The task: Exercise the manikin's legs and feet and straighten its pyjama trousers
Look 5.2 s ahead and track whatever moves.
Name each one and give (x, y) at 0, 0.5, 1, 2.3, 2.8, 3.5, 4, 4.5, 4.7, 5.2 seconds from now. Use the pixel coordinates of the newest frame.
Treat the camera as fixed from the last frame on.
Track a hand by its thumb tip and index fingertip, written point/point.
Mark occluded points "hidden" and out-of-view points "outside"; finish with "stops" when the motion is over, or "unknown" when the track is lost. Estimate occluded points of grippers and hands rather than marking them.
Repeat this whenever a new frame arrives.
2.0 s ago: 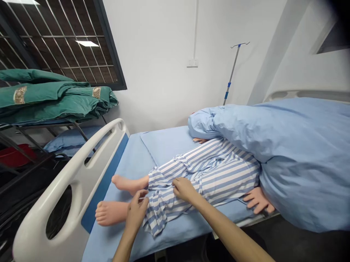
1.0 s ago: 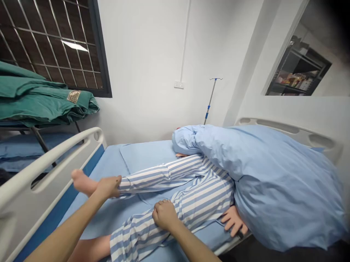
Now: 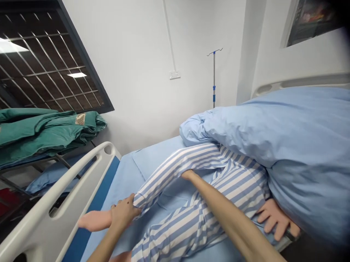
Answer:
manikin leg in striped pyjamas: (174, 163) (180, 153) (175, 159) (176, 152) (180, 150) (172, 166) (172, 186) (170, 181) (171, 169) (179, 152)
left hand: (134, 209)/(135, 199) (164, 198)/(160, 196) (139, 200)/(138, 192) (150, 194)/(147, 188) (171, 199)/(168, 192) (136, 201)/(134, 193) (134, 217)/(134, 206) (128, 214)/(129, 206) (131, 208)/(131, 200) (166, 194)/(161, 190)

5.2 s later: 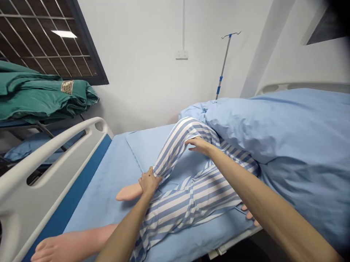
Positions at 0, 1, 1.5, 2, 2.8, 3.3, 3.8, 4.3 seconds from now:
manikin leg in striped pyjamas: (178, 136) (163, 163) (162, 166) (161, 169) (162, 173) stops
left hand: (159, 176)/(155, 171) (117, 190)/(121, 180) (121, 199)/(124, 187) (120, 202)/(121, 189) (132, 219)/(132, 206) (129, 245)/(133, 217) (126, 247)/(132, 217) unknown
right hand: (186, 143)/(184, 139) (173, 163)/(173, 161) (175, 164)/(175, 163) (176, 165)/(176, 165) (159, 196)/(158, 190) (156, 202)/(161, 202) (157, 202)/(162, 202) (176, 244)/(169, 244)

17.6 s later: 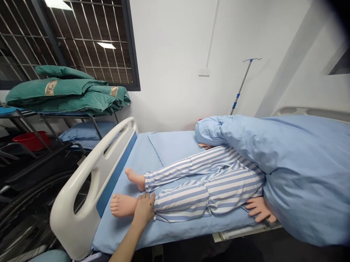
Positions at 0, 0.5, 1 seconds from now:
right hand: (269, 221)/(259, 213) (272, 222)/(266, 222) unknown

